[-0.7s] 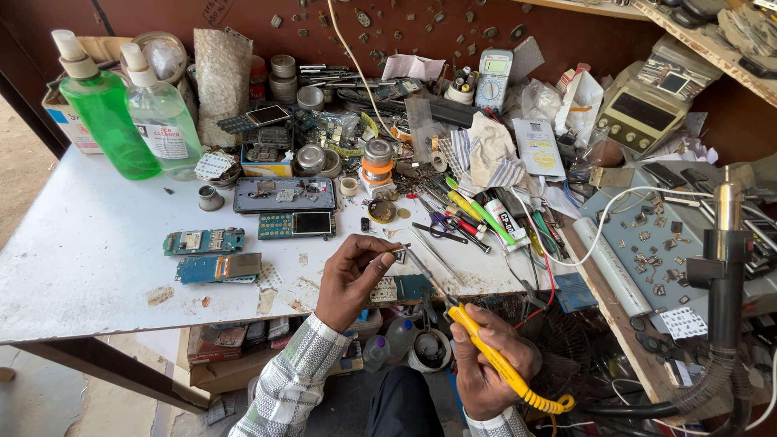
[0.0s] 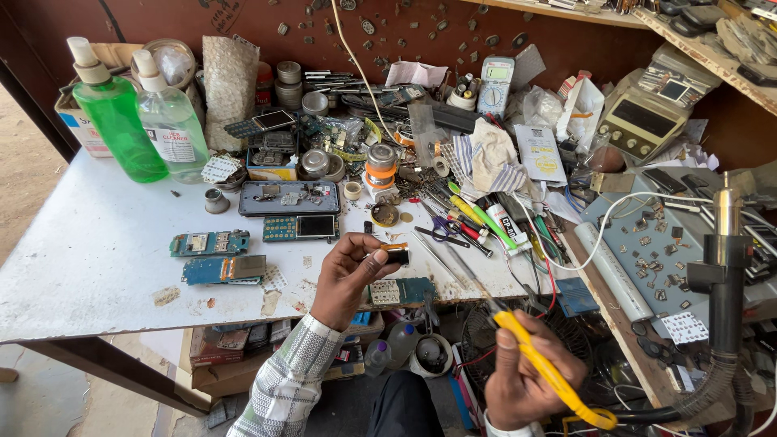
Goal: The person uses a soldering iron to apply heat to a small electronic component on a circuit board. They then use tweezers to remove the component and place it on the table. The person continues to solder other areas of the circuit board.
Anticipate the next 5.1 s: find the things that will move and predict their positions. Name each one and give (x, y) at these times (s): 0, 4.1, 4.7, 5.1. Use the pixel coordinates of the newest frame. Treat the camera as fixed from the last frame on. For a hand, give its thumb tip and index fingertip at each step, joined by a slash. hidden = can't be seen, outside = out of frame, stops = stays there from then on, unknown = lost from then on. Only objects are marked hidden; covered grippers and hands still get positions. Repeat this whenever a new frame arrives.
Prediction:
gray spring clamp: (429, 311) (429, 311) (431, 317) (474, 326)
left hand: (380, 256)/(378, 248) (374, 327)/(365, 287) (384, 323)/(384, 271) (383, 326)/(384, 274)
right hand: (508, 333)/(546, 338) (691, 431)/(710, 399) (446, 330)/(422, 334) (484, 348)/(468, 341)

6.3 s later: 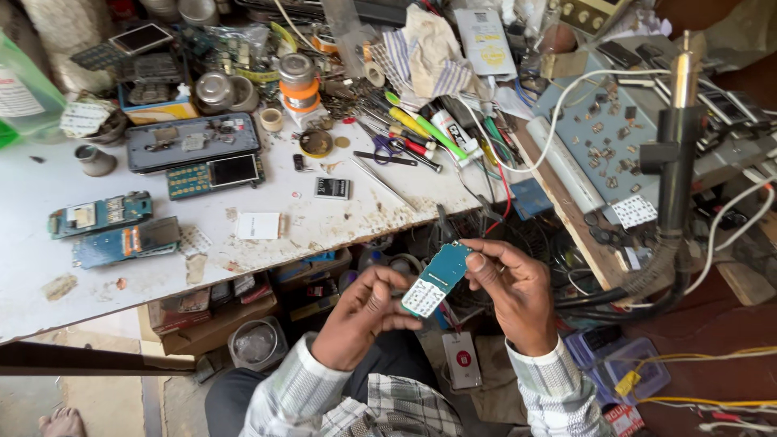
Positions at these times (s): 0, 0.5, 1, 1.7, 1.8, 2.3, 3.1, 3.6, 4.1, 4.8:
yellow soldering iron: hidden hidden outside outside outside (522, 285) (412, 261) stops
teal circuit board with white keypad: (437, 279) (418, 292) (363, 259) (300, 222) (304, 210) (341, 179) stops
left hand: (390, 293)/(404, 282) (384, 314)/(401, 294) (330, 219)/(353, 221) (307, 202)/(338, 202) (302, 202)/(323, 205) (328, 204)/(338, 190) (334, 205)/(330, 200) stops
right hand: (474, 260)/(464, 244) (619, 306)/(604, 261) outside outside outside (512, 289)/(537, 287) (399, 263)/(411, 250) stops

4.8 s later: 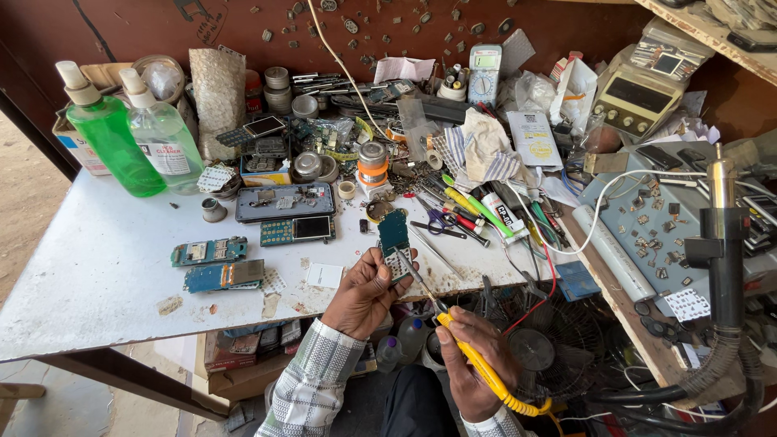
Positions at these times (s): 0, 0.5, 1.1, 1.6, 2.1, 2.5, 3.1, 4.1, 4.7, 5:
yellow soldering iron: (456, 333) (464, 330) (487, 334) (689, 382) (697, 395) (662, 387) (583, 370) (474, 356) stops
teal circuit board with white keypad: (396, 245) (396, 246) (393, 242) (393, 241) (387, 257) (385, 251) (404, 269) (375, 297) stops
small silver SIM holder: hidden hidden hidden hidden (397, 263) (398, 260) hidden (391, 288) stops
left hand: (388, 270)/(386, 263) (388, 270)/(386, 261) (382, 262)/(391, 256) (377, 258)/(397, 245) (406, 273)/(382, 230) (371, 250)/(376, 220) (415, 292)/(401, 252) (375, 317)/(356, 292) stops
right hand: (445, 334)/(457, 322) (452, 328)/(465, 317) (477, 334)/(494, 327) (677, 395)/(699, 406) (694, 413)/(711, 419) (663, 399)/(677, 404) (582, 380)/(600, 371) (464, 360)/(483, 350) (461, 360)/(479, 351) (461, 358)/(477, 349)

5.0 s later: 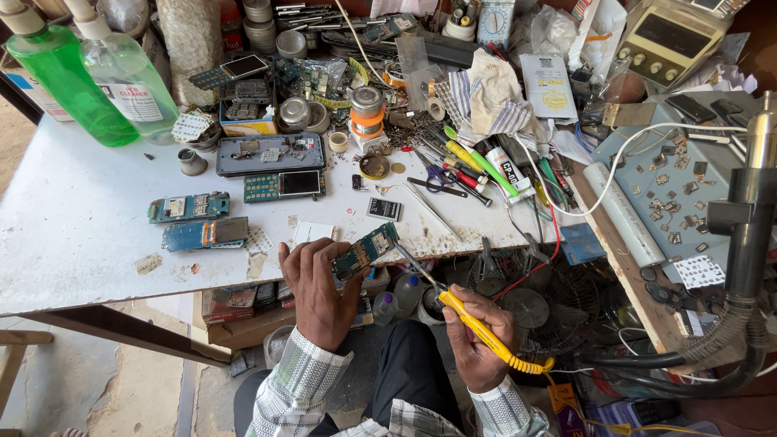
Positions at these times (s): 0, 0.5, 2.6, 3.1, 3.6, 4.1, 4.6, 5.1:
yellow soldering iron: (461, 310) (474, 299) outside outside hidden hidden hidden hidden
teal circuit board with white keypad: (365, 250) (364, 249) hidden hidden (322, 251) (286, 297) (308, 286) (324, 274)
small silver SIM holder: (381, 243) (379, 241) hidden hidden (340, 238) (303, 280) (325, 272) (342, 262)
right hand: (451, 313)/(468, 304) (466, 301)/(489, 296) outside outside (619, 316)/(641, 298) (398, 231)/(390, 231) (407, 159)/(407, 157) (408, 181)/(402, 161)

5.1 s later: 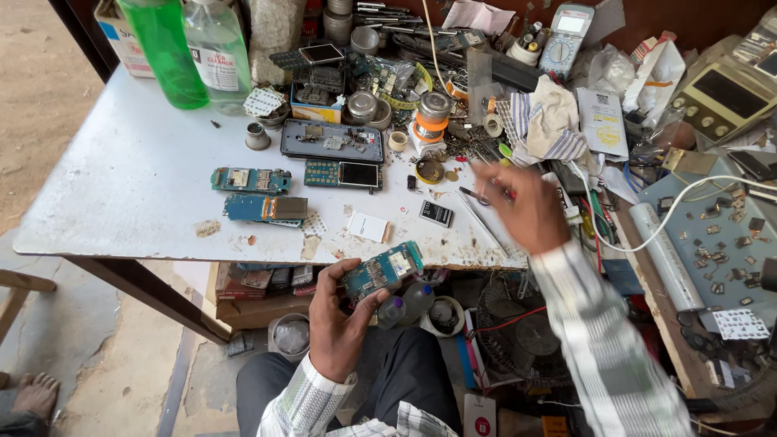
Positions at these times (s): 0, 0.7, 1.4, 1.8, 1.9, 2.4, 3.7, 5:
teal circuit board with white keypad: (382, 271) (408, 294) (396, 326) (397, 342) (397, 346) (398, 343) (398, 346) (356, 316)
metal tweezers: (482, 223) (482, 223) (515, 287) (486, 371) (474, 387) (461, 388) (464, 407) hidden
small silver SIM holder: (402, 262) (425, 295) (407, 343) (406, 356) (405, 359) (404, 357) (415, 360) (390, 197)
left hand: (383, 294)/(358, 263) (402, 310)/(374, 256) (372, 327)/(372, 274) (379, 343)/(374, 295) (381, 347)/(376, 300) (383, 343)/(380, 301) (395, 355)/(374, 307) (335, 327)/(349, 277)
right hand: (476, 194)/(473, 174) (455, 305)/(466, 259) (523, 269)/(520, 258) (466, 378)/(465, 364) (449, 386)/(453, 374) (435, 384)/(442, 372) (426, 390)/(438, 385) (465, 211)/(467, 204)

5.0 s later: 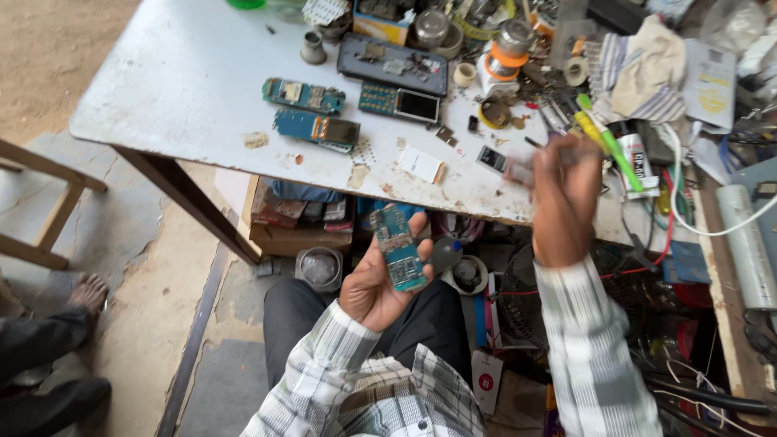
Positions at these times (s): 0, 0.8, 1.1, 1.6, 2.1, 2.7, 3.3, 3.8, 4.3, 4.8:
teal circuit board with white keypad: (399, 249) (429, 265) (430, 266) (428, 267) (430, 264) (446, 250) (392, 195) (315, 158) (315, 160) (303, 154)
blue circuit board with screen: (317, 129) (317, 129) (317, 129) (317, 129) (317, 129) (317, 129) (317, 129) (317, 129) (318, 120) (364, 127)
left hand: (377, 256)/(397, 210) (410, 270)/(431, 234) (413, 274)/(432, 237) (418, 279)/(419, 226) (422, 277)/(420, 223) (413, 261)/(416, 216) (357, 229)/(322, 188) (284, 224)/(260, 194) (330, 201)/(334, 176) (329, 195)/(322, 162)
right hand: (539, 155)/(542, 148) (437, 310)/(456, 286) (440, 310)/(459, 285) (437, 307)/(463, 280) (436, 308)/(461, 280) (473, 280)/(452, 265) (419, 225)/(436, 185) (339, 184)/(354, 133) (325, 141)/(348, 90) (373, 164)/(411, 110)

